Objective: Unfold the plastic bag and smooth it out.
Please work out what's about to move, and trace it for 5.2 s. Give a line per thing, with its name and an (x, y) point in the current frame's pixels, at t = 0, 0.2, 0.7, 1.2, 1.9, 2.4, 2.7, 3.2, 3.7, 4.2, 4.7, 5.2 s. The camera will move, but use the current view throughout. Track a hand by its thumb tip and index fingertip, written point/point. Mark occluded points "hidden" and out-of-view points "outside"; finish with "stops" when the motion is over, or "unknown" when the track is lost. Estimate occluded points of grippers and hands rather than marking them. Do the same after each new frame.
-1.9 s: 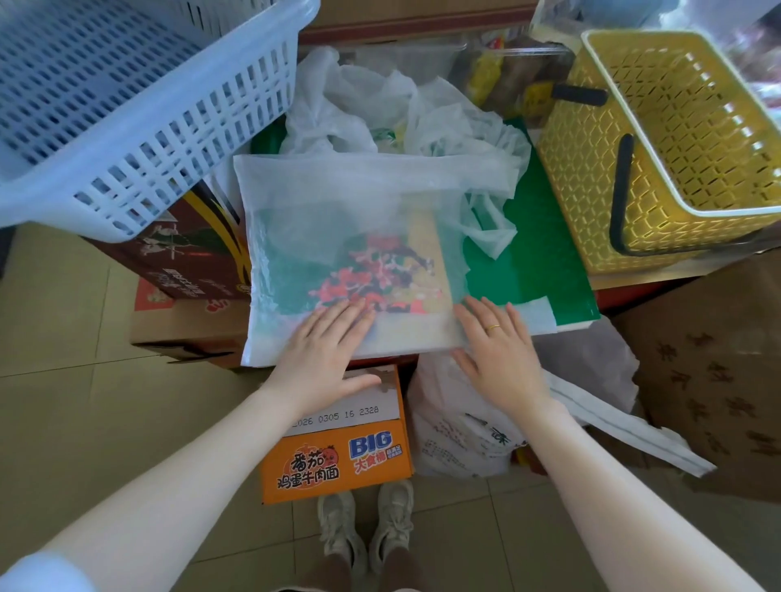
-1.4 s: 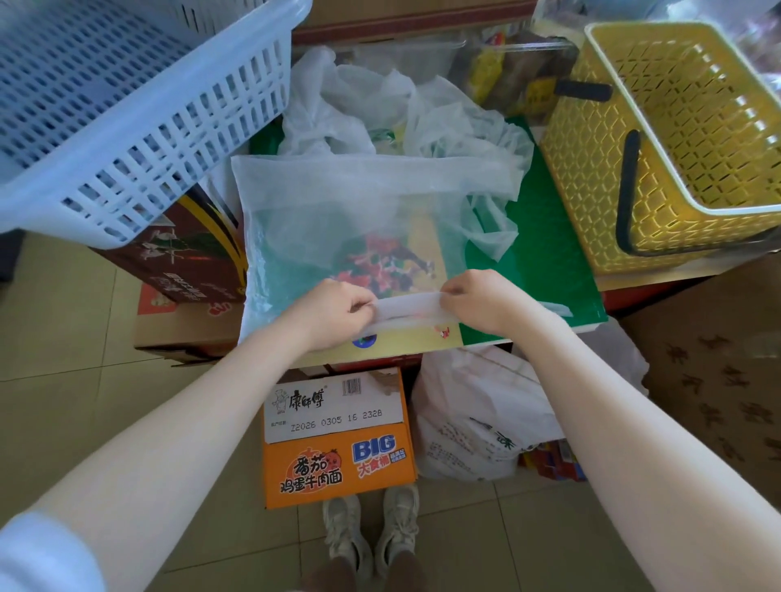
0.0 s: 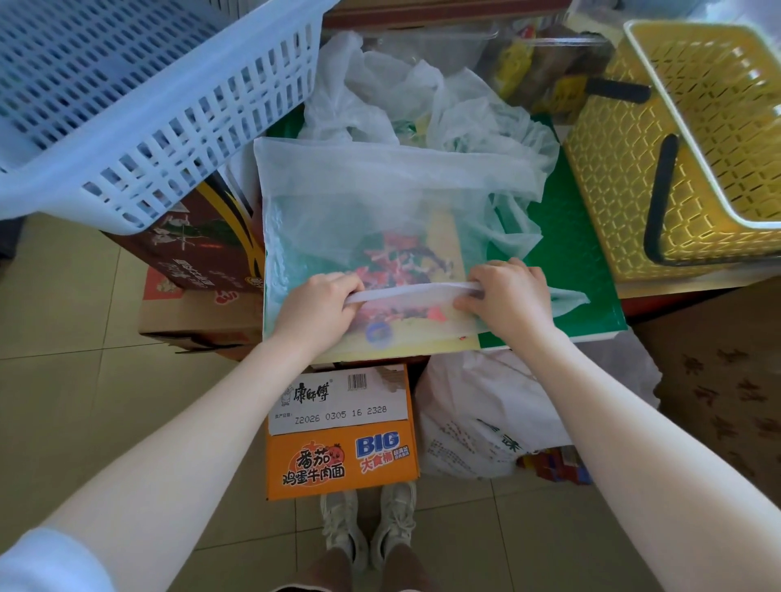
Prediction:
translucent white plastic bag: (372, 238) (374, 240) (371, 255) (365, 257) (379, 334) (376, 327) (373, 323) (378, 323) (389, 321) (389, 315) (393, 314) (399, 322)
left hand: (359, 290)/(360, 295) (370, 322)/(369, 304) (372, 375)/(371, 320) (294, 378)/(299, 315) (274, 365)/(288, 346) (271, 293)/(263, 295) (310, 310)/(316, 282) (364, 328)/(350, 262) (414, 310)/(406, 257) (468, 328)/(456, 270) (465, 370)/(448, 268) (370, 332)/(359, 283)
right hand: (458, 295)/(479, 295) (484, 308)/(489, 306) (463, 357)/(464, 306) (442, 355)/(456, 309) (411, 366)/(430, 379) (410, 274)/(420, 288) (397, 279)/(409, 284) (409, 269)/(426, 288) (458, 283)/(478, 296) (523, 307)/(550, 317) (439, 298)/(445, 259) (503, 320)/(517, 282)

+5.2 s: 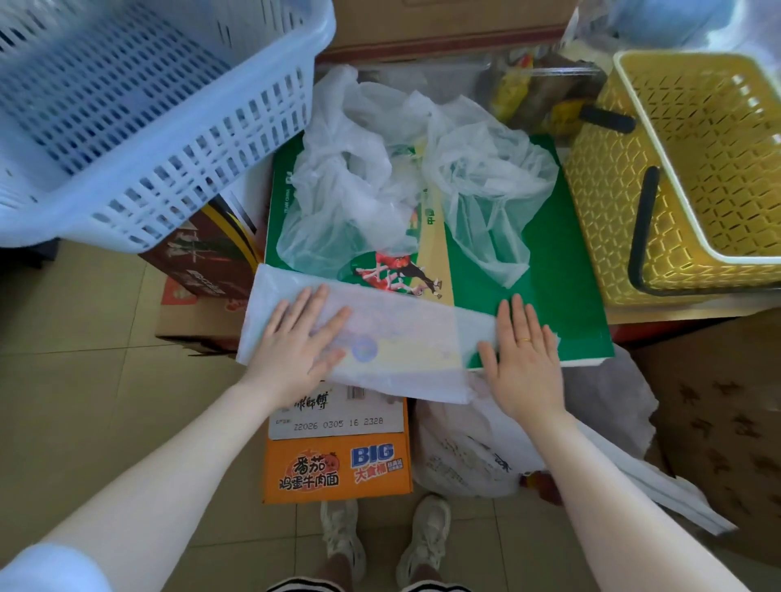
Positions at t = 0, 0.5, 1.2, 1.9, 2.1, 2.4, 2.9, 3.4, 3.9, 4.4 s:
translucent white plastic bag: (384, 339) (378, 337) (384, 354) (451, 321) (452, 321) (455, 321) (435, 344) (439, 344) (438, 325) (432, 312)
left hand: (352, 349)/(348, 300) (324, 386)/(311, 296) (267, 339)/(242, 347) (457, 355)/(477, 298) (439, 425)/(463, 334) (413, 390)/(433, 363) (395, 351)/(386, 344) (405, 347)/(402, 312) (434, 332)/(405, 289) (438, 366)/(435, 295)
right hand: (485, 341)/(505, 303) (328, 359)/(359, 305) (420, 345)/(445, 295) (473, 353)/(479, 348) (486, 388)/(499, 342) (496, 395)/(477, 378) (483, 346)/(508, 374) (473, 314)/(494, 315) (467, 287)/(477, 294) (462, 296)/(469, 268)

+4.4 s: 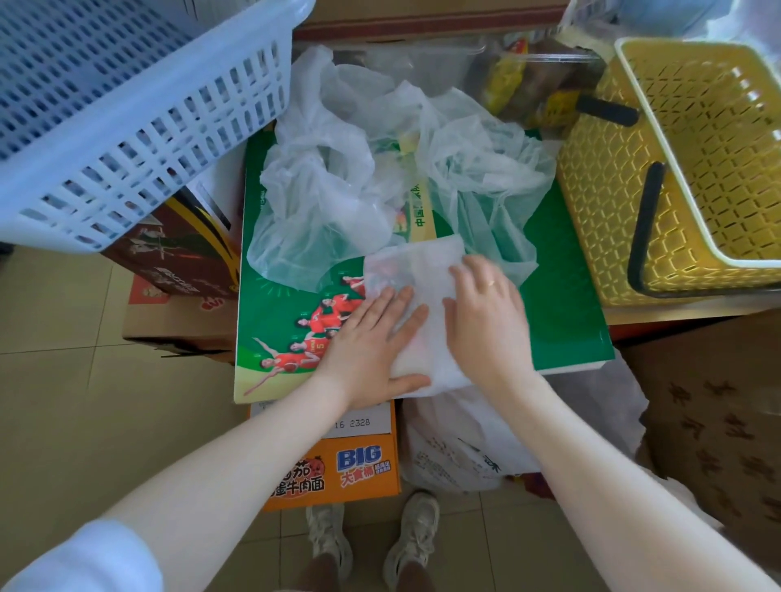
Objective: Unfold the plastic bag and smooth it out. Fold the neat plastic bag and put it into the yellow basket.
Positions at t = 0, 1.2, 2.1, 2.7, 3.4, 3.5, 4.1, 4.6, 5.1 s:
translucent white plastic bag: (423, 315) (432, 350) (428, 326) (433, 318) (417, 325) (420, 322) outside (658, 202) hidden
left hand: (430, 373)/(427, 297) (397, 406)/(430, 372) (382, 334)/(388, 279) (424, 352)/(404, 283) (409, 371)/(401, 288) (382, 379)/(393, 321) (508, 273)/(502, 271) (544, 277)/(532, 275) (515, 270)/(497, 271)
right hand: (456, 298)/(462, 269) (463, 450)/(456, 347) (473, 288)/(478, 305) (409, 329)/(409, 291) (426, 352)/(462, 289) (441, 371)/(470, 322) outside (699, 201)/(693, 204) (697, 121)/(674, 120)

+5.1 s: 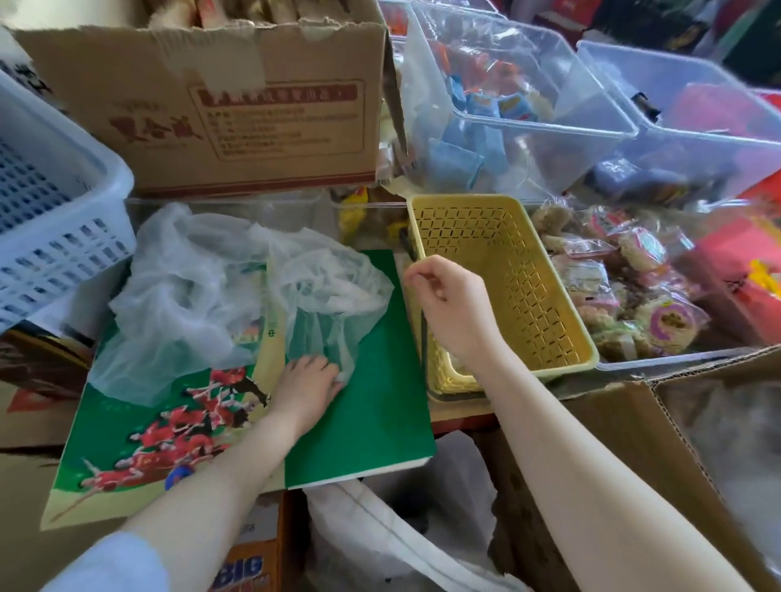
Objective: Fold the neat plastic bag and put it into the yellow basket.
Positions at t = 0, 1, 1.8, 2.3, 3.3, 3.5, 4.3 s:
translucent white plastic bag: (327, 297) (259, 432) outside outside outside outside outside
left hand: (346, 376)/(335, 376) (153, 435)/(160, 454) outside/(316, 566) outside outside outside outside
right hand: (415, 275)/(403, 272) (315, 422)/(301, 413) outside outside outside outside outside

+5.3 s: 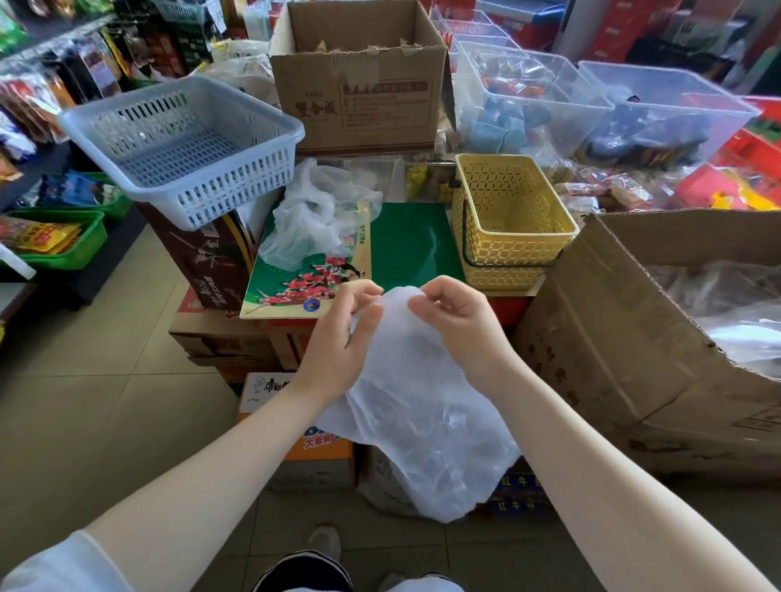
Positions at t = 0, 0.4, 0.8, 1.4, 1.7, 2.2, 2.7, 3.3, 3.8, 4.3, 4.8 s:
translucent white plastic bag: (421, 403) (434, 398) (440, 399) (421, 384) (436, 411) (411, 404) (414, 388) (377, 382) (320, 364) (323, 316) (276, 312)
left hand: (384, 302)/(385, 293) (427, 365)/(399, 349) (385, 350)/(375, 365) (370, 299)/(376, 314) (343, 344)/(341, 329) (386, 333)/(395, 347) (383, 324)/(384, 315) (361, 297)/(367, 318) (244, 273)/(255, 275) (323, 300)/(307, 297) (278, 270)/(269, 284)
right hand: (408, 301)/(418, 310) (451, 281)/(454, 291) (492, 274)/(487, 282) (467, 355)/(483, 361) (470, 341)/(467, 352) (434, 348)/(429, 327) (458, 348)/(462, 325) (374, 332)/(388, 311) (384, 345)/(407, 347) (355, 299)/(362, 292) (364, 265)/(361, 282)

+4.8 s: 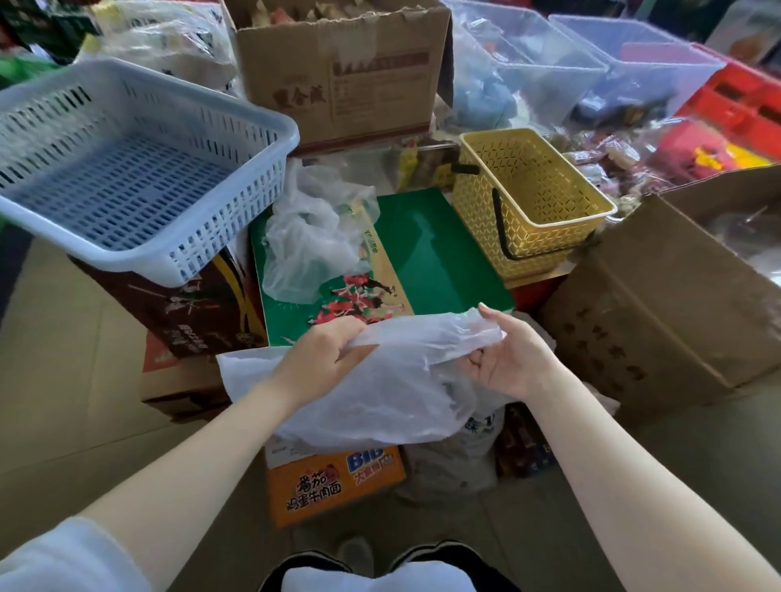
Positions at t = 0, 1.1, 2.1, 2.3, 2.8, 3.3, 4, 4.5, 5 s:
translucent white plastic bag: (378, 385) (424, 393) (413, 367) (429, 365) (424, 373) (423, 378) (407, 387) (409, 399) (421, 398)
left hand: (379, 337)/(361, 353) (429, 330)/(426, 325) (414, 334)/(405, 316) (435, 365)/(422, 344) (393, 339)/(400, 353) (379, 359)/(370, 361) (400, 351)/(396, 353) (396, 355)/(399, 323) (346, 353)/(339, 356)
right hand: (467, 304)/(455, 320) (429, 339)/(420, 298) (463, 289)/(457, 265) (456, 286)/(454, 262) (490, 294)/(496, 307) (522, 281)/(520, 293) (425, 353)/(434, 361) (429, 343)/(444, 346) (464, 369)/(494, 372)

